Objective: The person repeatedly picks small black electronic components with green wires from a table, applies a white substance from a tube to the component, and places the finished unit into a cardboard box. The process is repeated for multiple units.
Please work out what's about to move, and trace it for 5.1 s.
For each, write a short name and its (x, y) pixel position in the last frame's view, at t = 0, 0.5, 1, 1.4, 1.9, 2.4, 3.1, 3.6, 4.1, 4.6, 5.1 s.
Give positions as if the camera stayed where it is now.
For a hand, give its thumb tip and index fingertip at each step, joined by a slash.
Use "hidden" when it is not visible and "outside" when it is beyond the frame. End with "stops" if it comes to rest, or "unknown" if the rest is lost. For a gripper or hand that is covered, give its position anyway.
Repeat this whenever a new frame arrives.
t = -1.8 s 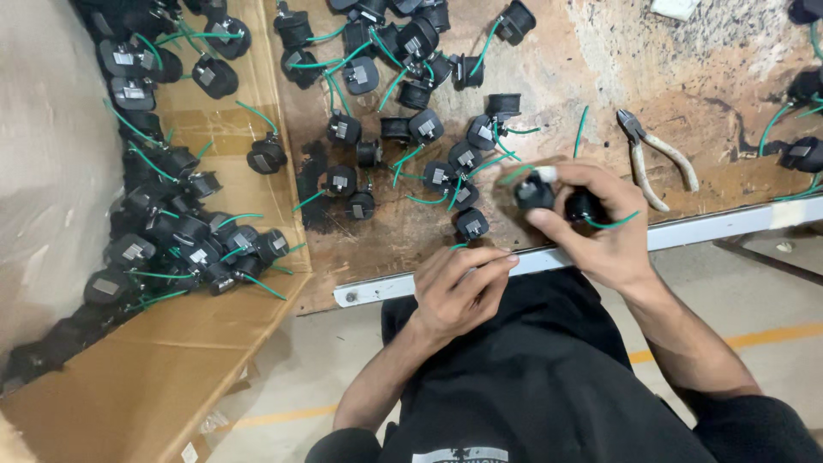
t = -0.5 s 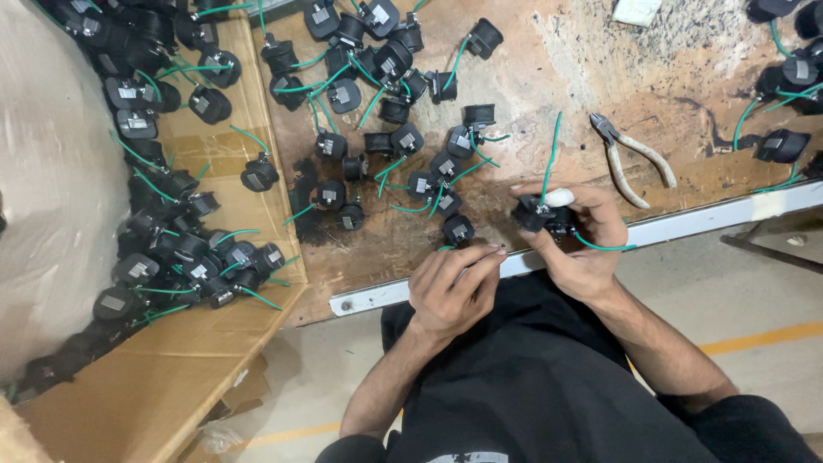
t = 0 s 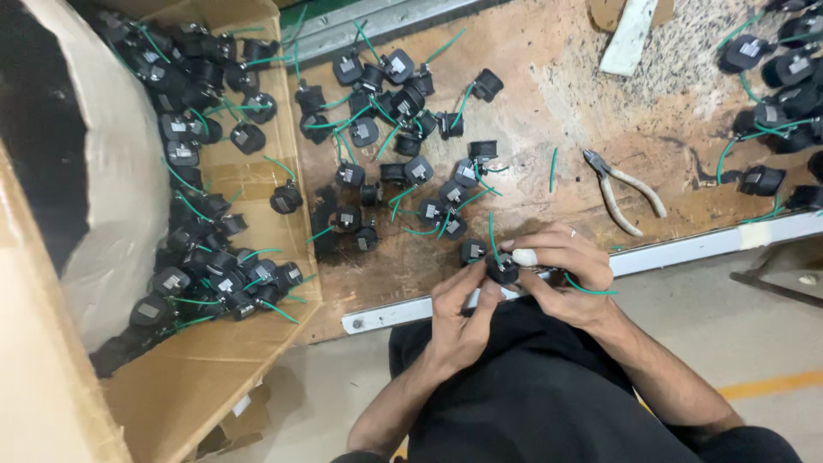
white-handled cutting pliers: (613, 181) (613, 181) (613, 181) (613, 181) (613, 181) (613, 181) (613, 181) (616, 183) (586, 250) (538, 308) (530, 313)
black component with green wire: (503, 269) (507, 261) (517, 258) (514, 266) (511, 283) (529, 285) (502, 273) (518, 246) (503, 253) (503, 261) (507, 265)
left hand: (495, 281)/(496, 259) (503, 281)/(489, 253) (507, 277)/(497, 263) (494, 271)/(492, 265) (490, 292)/(489, 279) (521, 314)/(500, 272) (522, 293)/(483, 267) (516, 273)/(494, 243) (505, 280)/(479, 256) (498, 283)/(477, 256) (503, 287)/(483, 260)
right hand: (514, 269)/(524, 254) (516, 262)/(519, 241) (521, 266)/(530, 235) (516, 267)/(527, 242) (508, 281)/(524, 252) (518, 292)/(527, 260) (693, 158)/(754, 121) (628, 203)/(658, 194) (640, 250)/(622, 250) (588, 313)/(568, 336) (560, 288)/(519, 330)

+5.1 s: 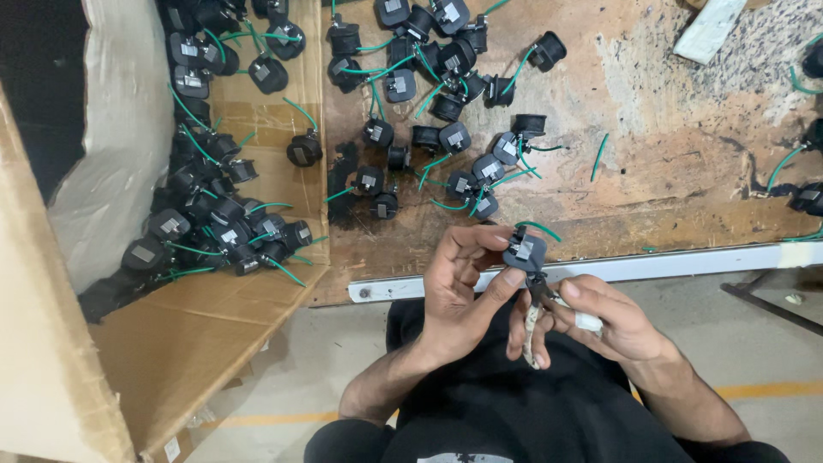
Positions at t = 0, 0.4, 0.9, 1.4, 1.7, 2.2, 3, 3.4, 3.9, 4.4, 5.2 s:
white-handled cutting pliers: (547, 305) (553, 304) (556, 305) (553, 314) (614, 315) (545, 315) (556, 314) (614, 266) (628, 182) stops
black component with green wire: (523, 252) (524, 255) (523, 257) (529, 267) (522, 262) (526, 261) (528, 266) (520, 259) (528, 267) (539, 273) (545, 278)
left hand: (516, 274)/(499, 243) (520, 279)/(497, 250) (523, 284)/(499, 254) (522, 288)/(516, 253) (518, 280)/(514, 245) (517, 283)/(510, 246) (522, 289)/(513, 253) (516, 279)/(507, 241) (544, 287)/(524, 244) (551, 304)/(534, 250) (553, 311)/(539, 253)
right hand: (573, 282)/(522, 318) (574, 282)/(539, 320) (573, 285)/(580, 325) (573, 298)/(587, 341) (633, 297)/(632, 342) (570, 298)/(524, 334) (573, 293)/(573, 335) (622, 257)/(618, 292) (574, 254)/(608, 216) (537, 293)/(543, 253) (542, 293)/(540, 257)

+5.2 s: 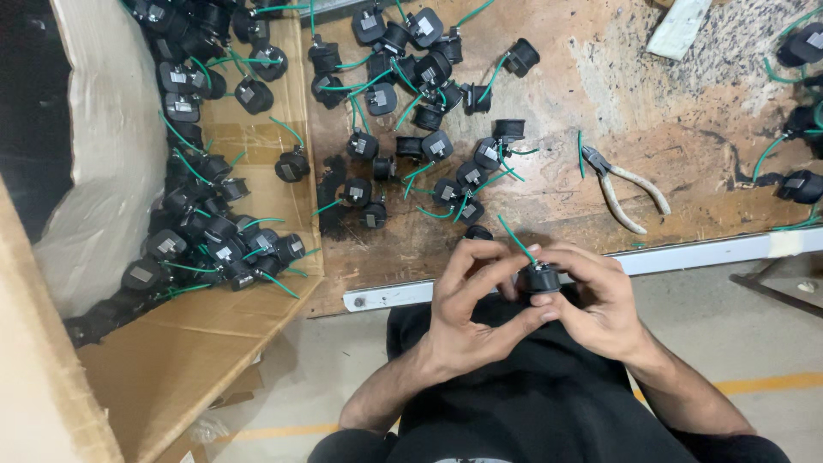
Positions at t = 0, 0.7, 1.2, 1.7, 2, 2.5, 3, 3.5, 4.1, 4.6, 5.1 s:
black component with green wire: (540, 278) (574, 279) (557, 281) (568, 281) (573, 290) hidden hidden hidden hidden hidden hidden
black component with green wire: (478, 234) (478, 234) (512, 279) (520, 276) (540, 288) (579, 294) (557, 282) (558, 288) (554, 278) hidden hidden
black component with green wire: (446, 192) (446, 192) (446, 192) (446, 192) (446, 192) (447, 193) (507, 289) (526, 291) (515, 276) (575, 281) (583, 263)
black component with green wire: (469, 210) (469, 210) (469, 210) (469, 210) (469, 210) (469, 210) (469, 210) (469, 210) (469, 210) (469, 210) (479, 225)
left hand: (549, 311)/(531, 254) (472, 263)/(459, 237) (492, 267)/(491, 262) (519, 297)/(507, 258) (461, 248)/(445, 243) (443, 229)/(436, 219) (452, 260)/(445, 248) (513, 307)/(503, 261) (527, 298)/(501, 258) (464, 233)/(461, 197) (472, 242)/(464, 208)
right hand: (539, 293)/(536, 258) (536, 296)/(546, 267) (513, 293)/(519, 257) (524, 293)/(535, 262) (549, 311)/(540, 279) (589, 329)/(557, 282) (515, 313)/(528, 270) (536, 303)/(530, 280) (524, 293)/(532, 255) (563, 313)/(561, 271) (545, 266)/(557, 245)

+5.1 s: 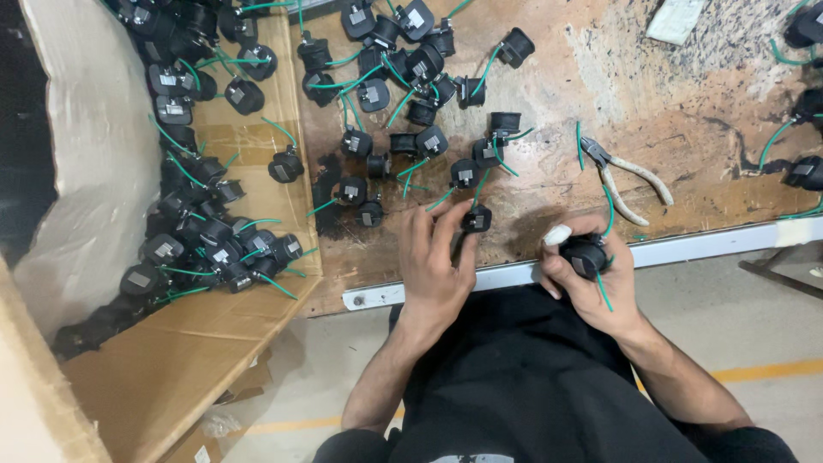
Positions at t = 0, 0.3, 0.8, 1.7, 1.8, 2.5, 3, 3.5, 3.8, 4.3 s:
black component with green wire: (585, 256) (568, 242) (527, 236) (565, 247) (571, 251) (536, 254) (553, 255) (549, 249) hidden hidden
black component with green wire: (477, 220) (483, 227) (484, 235) (482, 239) (480, 236) (501, 245) (517, 243) (515, 234) (548, 239) (551, 251)
black component with green wire: (464, 174) (464, 174) (464, 174) (464, 174) (464, 174) (464, 174) (464, 174) (464, 174) (464, 174) (481, 226)
left hand: (473, 236)/(464, 202) (482, 244)/(470, 211) (506, 247)/(475, 210) (503, 247)/(481, 210) (501, 245)/(483, 209) (484, 253)/(488, 223) (494, 249)/(495, 226) (494, 254)/(496, 244) (480, 229)/(462, 194) (481, 240)/(474, 211)
right hand: (547, 259)/(558, 238) (536, 251)/(563, 218) (517, 253)/(537, 218) (552, 259)/(570, 225) (540, 259)/(557, 237) (493, 263)/(510, 224) (513, 261)/(533, 228) (511, 254)/(526, 223) (538, 259)/(552, 219) (513, 247)/(530, 229)

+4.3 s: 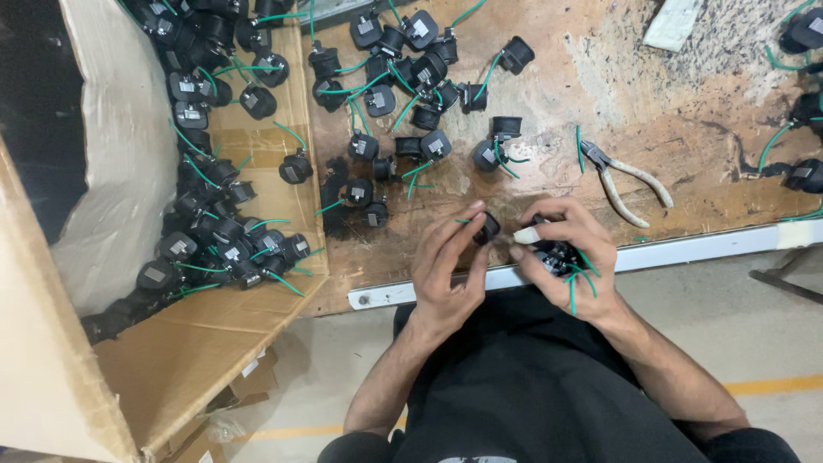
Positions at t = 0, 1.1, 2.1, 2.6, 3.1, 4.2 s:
black component with green wire: (484, 228) (525, 237) (526, 231) (513, 212) (503, 210) (490, 221)
left hand: (485, 244)/(478, 215) (521, 254)/(497, 222) (532, 236)/(519, 215) (509, 221)/(498, 202) (505, 225)/(482, 197) (497, 233)/(482, 206)
right hand: (517, 252)/(534, 233) (521, 253)/(538, 218) (524, 239)/(545, 211) (515, 225)/(538, 193) (510, 228)/(519, 199) (493, 235)/(504, 207)

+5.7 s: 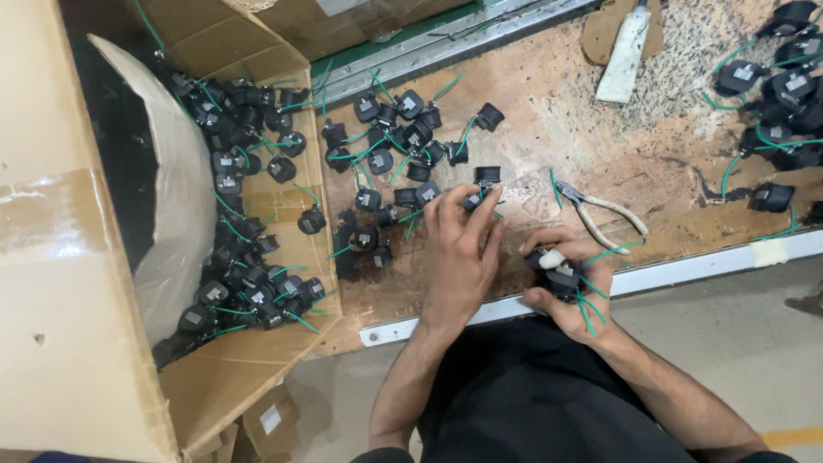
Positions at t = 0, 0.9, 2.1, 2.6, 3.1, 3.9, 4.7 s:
white glue tube: (624, 57) (624, 57) (624, 57) (624, 57) (624, 57) (627, 50) (665, 222)
black component with green wire: (543, 261) (545, 285) (569, 280) (563, 283) (577, 257) hidden hidden
black component with green wire: (473, 201) (513, 273) (525, 258) (519, 269) (485, 270) (519, 262) (529, 255)
left hand: (503, 225)/(496, 193) (502, 252)/(495, 245) (536, 281)/(518, 235) (535, 288)/(515, 241) (484, 283)/(467, 250) (530, 277)/(511, 246) (553, 270)/(527, 238)
right hand: (523, 294)/(551, 258) (512, 287)/(530, 257) (535, 279)/(547, 246) (528, 287)/(536, 254) (534, 271)/(556, 240) (588, 115)/(614, 68) (747, 217)/(705, 216)

